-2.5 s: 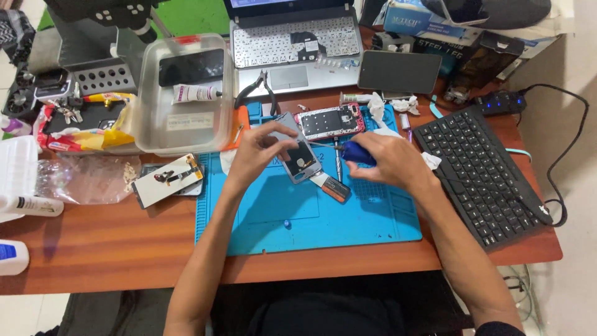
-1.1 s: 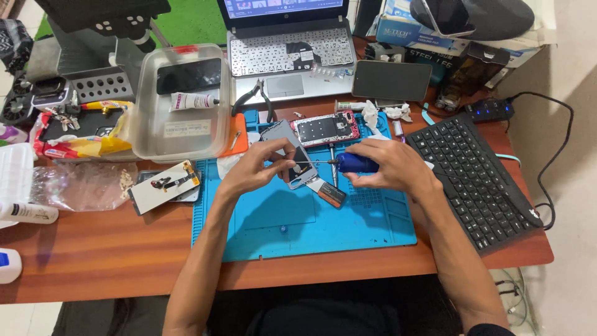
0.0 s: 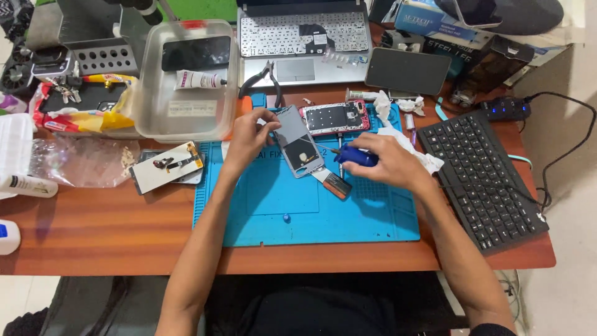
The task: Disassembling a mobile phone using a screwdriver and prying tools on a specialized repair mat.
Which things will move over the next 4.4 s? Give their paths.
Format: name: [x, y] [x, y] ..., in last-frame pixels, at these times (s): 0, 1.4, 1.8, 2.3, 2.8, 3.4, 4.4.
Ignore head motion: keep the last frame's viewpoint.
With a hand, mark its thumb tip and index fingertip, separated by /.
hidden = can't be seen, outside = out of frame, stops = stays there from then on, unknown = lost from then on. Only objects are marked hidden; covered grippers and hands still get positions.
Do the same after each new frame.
blue electric rotary tool with thin metal shaft: [356, 156] [337, 167] [354, 159] [351, 163] stops
gray phone frame with black patch: [296, 142] [296, 142] [311, 154] [307, 157] [304, 162] stops
left hand: [280, 122]/[278, 122] [270, 114]/[268, 116] [281, 115]/[271, 118] [267, 116]/[270, 117] [270, 115]/[270, 117] [284, 70]/[292, 54] [291, 75]/[290, 79]
right hand: [344, 165]/[347, 150] [327, 173]/[323, 164] [345, 168]/[343, 158] [338, 173]/[338, 159] [336, 173]/[335, 157] [336, 174]/[335, 159] [339, 176]/[333, 162]

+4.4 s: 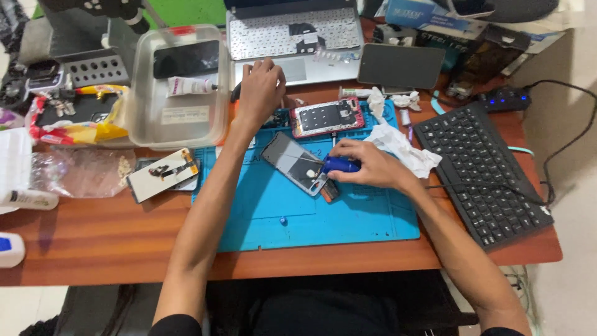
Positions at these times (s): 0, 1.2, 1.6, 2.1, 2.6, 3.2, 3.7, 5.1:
left hand: [281, 76]/[279, 80] [287, 93]/[284, 82] [288, 90]/[282, 78] [293, 85]/[287, 65] [292, 84]/[279, 73] [291, 83]/[293, 64] [289, 84]/[288, 71] [291, 85]/[290, 62]

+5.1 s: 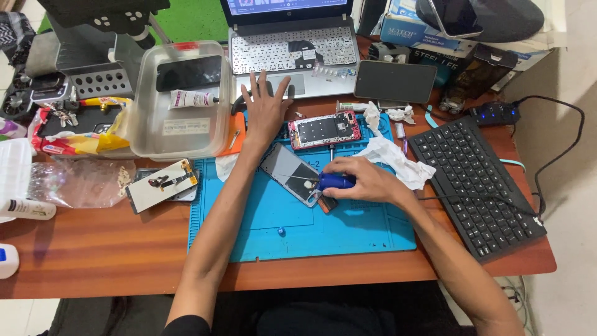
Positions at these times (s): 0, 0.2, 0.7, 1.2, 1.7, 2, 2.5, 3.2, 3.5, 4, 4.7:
blue electric rotary tool with thin metal shaft: [335, 182] [333, 184] [334, 180] [341, 163] [348, 153] [342, 161] [348, 139] [344, 160] stops
gray phone frame with black patch: [292, 175] [292, 175] [298, 179] [301, 174] [308, 164] [298, 156] [307, 139] [274, 119] [283, 122] [288, 124] [280, 117]
left hand: [289, 99]/[289, 76] [288, 101]/[287, 79] [294, 130]/[295, 115] [291, 130]/[280, 110] [303, 161]/[301, 151] [291, 152]/[290, 147] [299, 164]/[303, 118] [280, 128]/[273, 133] [276, 124]/[292, 131] [281, 128]/[299, 135] [275, 123]/[295, 127]
right hand: [321, 193]/[319, 176] [320, 194]/[319, 178] [321, 191]/[318, 178] [334, 173]/[333, 160] [343, 161]/[344, 148] [335, 170]/[335, 158] [346, 147]/[341, 141] [332, 167]/[337, 155] [328, 171]/[335, 156] [326, 174]/[332, 159] [329, 170]/[336, 156]

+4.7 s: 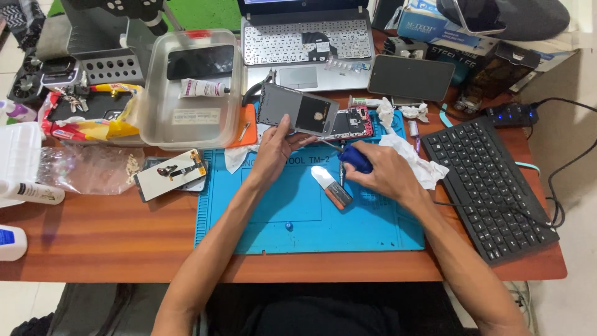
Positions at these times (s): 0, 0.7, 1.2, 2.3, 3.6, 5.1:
gray phone frame with black patch: [298, 110] [289, 105] [302, 114] [311, 121] [311, 124] [315, 125]
left hand: [289, 116]/[310, 121] [280, 113]/[299, 114] [293, 119]/[316, 126] [299, 123]/[321, 128] [303, 127]/[303, 124] [289, 115]/[300, 120]

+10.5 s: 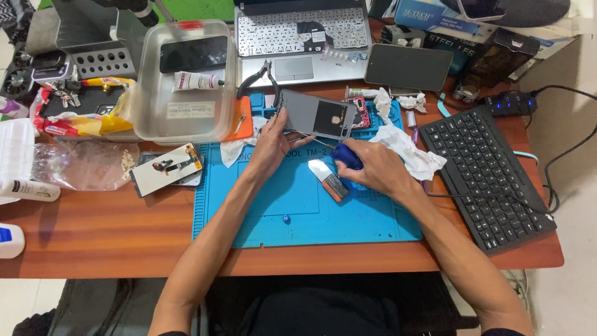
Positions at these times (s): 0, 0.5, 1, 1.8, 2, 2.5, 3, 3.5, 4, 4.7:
left hand: [284, 109]/[300, 107] [285, 109]/[302, 106] [290, 111]/[306, 108] [289, 111]/[307, 109] [290, 111]/[308, 110] [292, 112]/[312, 112] [292, 112]/[311, 112] [285, 110]/[303, 107] [293, 122]/[300, 109] [289, 117]/[291, 103]

